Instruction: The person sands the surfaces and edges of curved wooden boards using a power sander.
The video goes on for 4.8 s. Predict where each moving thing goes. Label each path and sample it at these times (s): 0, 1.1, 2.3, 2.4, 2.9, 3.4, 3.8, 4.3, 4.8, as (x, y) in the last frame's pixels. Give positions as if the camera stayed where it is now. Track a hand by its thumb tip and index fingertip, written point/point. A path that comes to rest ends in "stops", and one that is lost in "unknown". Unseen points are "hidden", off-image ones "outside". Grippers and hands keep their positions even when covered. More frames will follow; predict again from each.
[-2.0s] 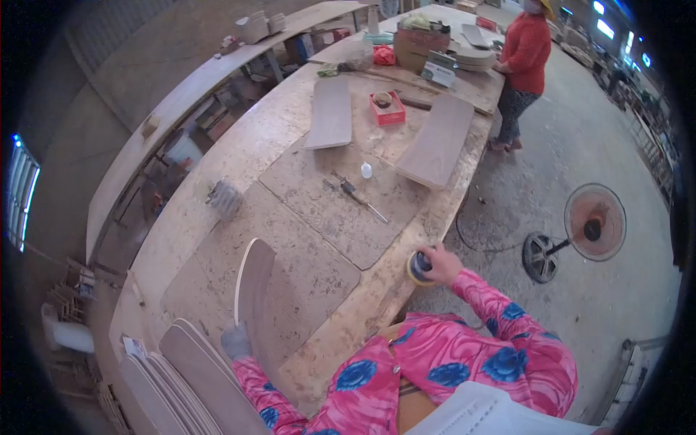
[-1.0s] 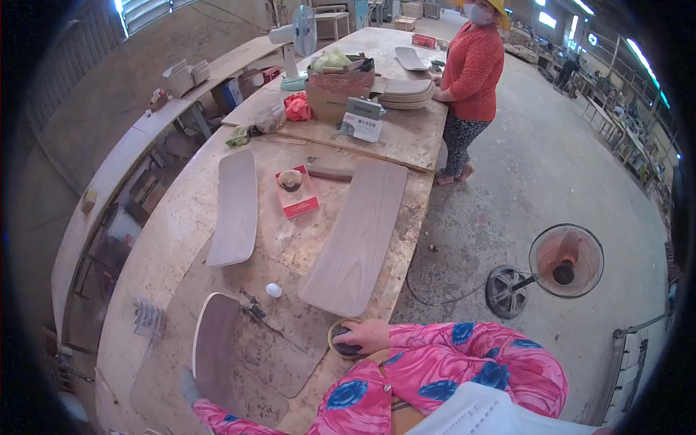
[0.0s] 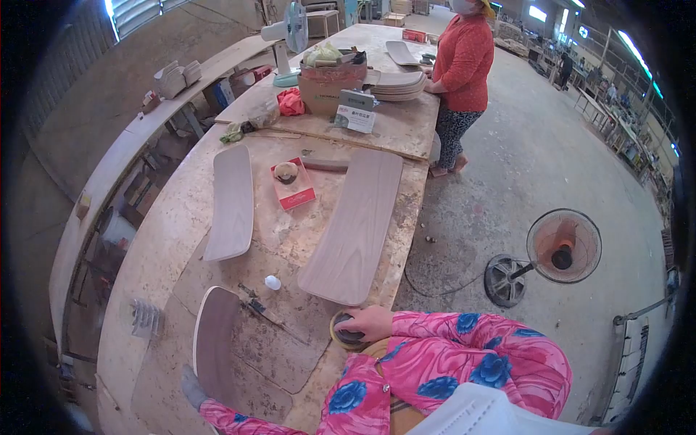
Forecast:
right hand: (360, 340)/(336, 328) (361, 339)/(337, 326) (362, 337)/(337, 327) (360, 340)/(336, 328) (357, 341)/(334, 329) (359, 340)/(334, 328) (357, 340)/(335, 328) (355, 340)/(333, 329) (463, 385)/(408, 410)

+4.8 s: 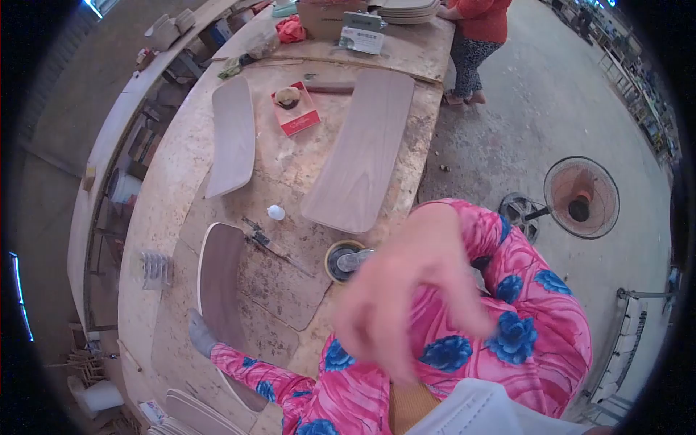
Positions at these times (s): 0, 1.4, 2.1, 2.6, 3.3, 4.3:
left hand: (191, 308)/(196, 317) (196, 312)/(196, 320) (196, 311)/(203, 321) (198, 317)/(199, 323) (194, 311)/(198, 320) (227, 326)/(220, 303)
right hand: (474, 356)/(403, 379) (357, 279)/(332, 273) (349, 278)/(329, 268) (356, 277)/(322, 264) (352, 278)/(328, 267) (342, 281)/(330, 259)

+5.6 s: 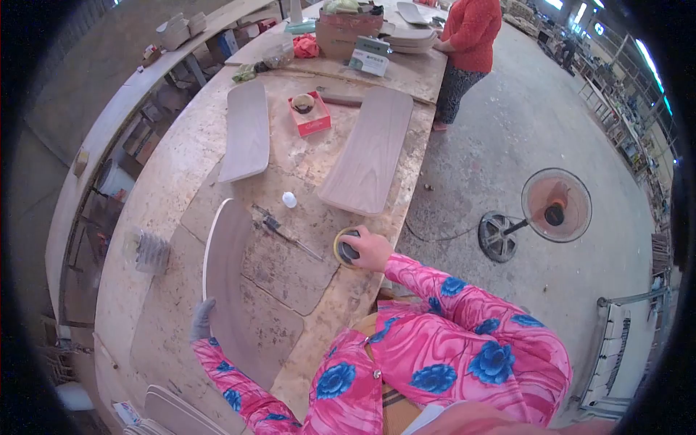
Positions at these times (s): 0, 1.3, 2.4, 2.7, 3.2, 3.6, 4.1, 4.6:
power sander with yellow pad: (351, 247) (352, 254) (353, 253) (354, 252) (355, 251) (355, 249) (349, 252) (291, 306)
left hand: (210, 302)/(211, 293) (219, 296)/(212, 280) (218, 296)/(218, 287) (213, 294)/(218, 288) (213, 294)/(217, 289) (213, 295)/(219, 290) (213, 295)/(219, 291) (212, 291)/(218, 280)
right hand: (355, 258)/(342, 239) (356, 260)/(345, 239) (357, 260)/(344, 239) (358, 259)/(346, 238) (357, 260)/(345, 239) (358, 260)/(346, 239) (355, 260)/(342, 240) (301, 304)/(281, 285)

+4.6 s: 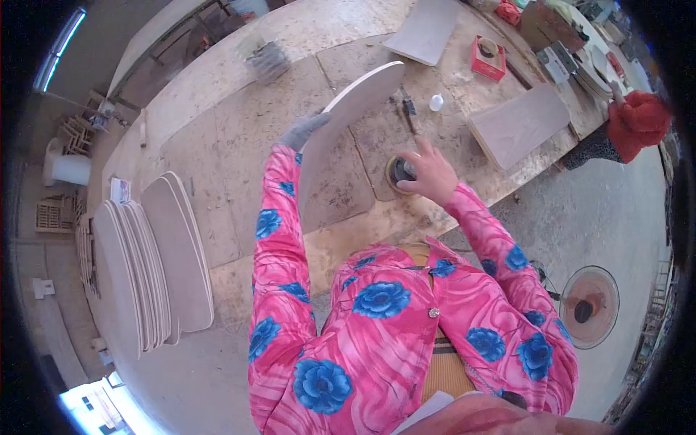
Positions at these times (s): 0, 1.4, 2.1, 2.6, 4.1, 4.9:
curved wooden board: (329, 125) (339, 123) (337, 125) (334, 126) (332, 127) (282, 185)
left hand: (327, 114)/(334, 113) (323, 115)/(334, 120) (319, 118)/(326, 119) (319, 117)/(325, 121) (312, 154)/(301, 146) (255, 235)/(248, 224)
right hand: (405, 182)/(401, 153) (554, 359)/(520, 347) (521, 343)/(489, 342) (515, 343)/(488, 332) (529, 220)/(516, 211) (400, 173)/(392, 147)

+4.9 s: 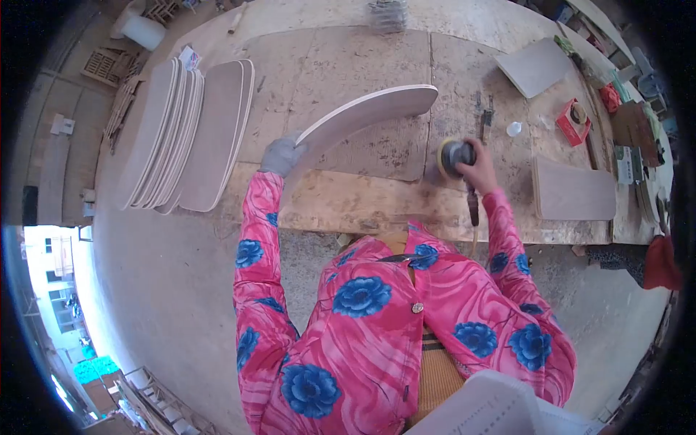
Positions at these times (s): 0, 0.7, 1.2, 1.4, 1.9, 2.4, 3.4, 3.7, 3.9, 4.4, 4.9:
curved wooden board: (353, 117) (324, 129) (318, 134) (320, 137) (315, 142) (318, 143) (327, 138) (330, 133) stops
power sander with yellow pad: (459, 158) (280, 138) (396, 76) (321, 105) (313, 111) (302, 118) (291, 134) (277, 146) (375, 93) (293, 138) (403, 84)
left hand: (305, 147)/(304, 135) (272, 191)/(264, 190) (271, 194)/(264, 189) (272, 194)/(268, 188) (269, 194)/(267, 187) (269, 191)/(266, 184) (269, 192)/(267, 177) stops
right hand: (459, 165)/(464, 139) (279, 143)/(265, 124) (385, 69)/(383, 49) (315, 105)/(305, 85) (305, 111)/(299, 91) (297, 117)/(287, 97) (294, 137)/(277, 118) (285, 161)/(268, 145) (379, 96)/(376, 71) (301, 150)/(287, 131) (406, 84)/(408, 61)

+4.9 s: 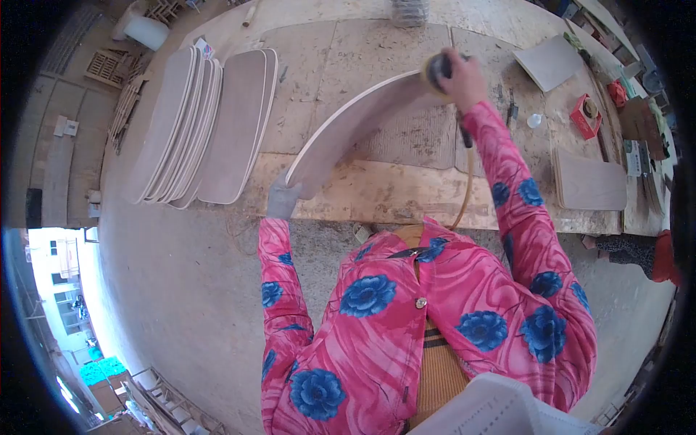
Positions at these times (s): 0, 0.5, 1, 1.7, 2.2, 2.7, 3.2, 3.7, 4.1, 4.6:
curved wooden board: (361, 117) (358, 113) (348, 117) (349, 118) (348, 116) (343, 121) (340, 121) (447, 139) (457, 189) (457, 186)
power sander with yellow pad: (440, 74) (303, 149) (428, 58) (324, 113) hidden hidden hidden hidden (524, 273) (524, 264)
left hand: (302, 184)/(298, 166) (305, 186)/(297, 172) (309, 187)/(302, 172) (310, 189)/(306, 179) (310, 189)/(304, 178) (306, 190)/(299, 178) (321, 117)/(304, 90) (455, 138)/(460, 127) (475, 213)/(481, 205) (486, 209)/(488, 203)
right hand: (442, 75)/(444, 53) (310, 165)/(292, 148) (418, 47)/(417, 29) (322, 117)/(304, 102) (368, 76)/(365, 62) (390, 59)/(386, 45) (463, 108)/(467, 68) (533, 258)/(566, 247) (520, 278)/(551, 266) (518, 269)/(543, 256)

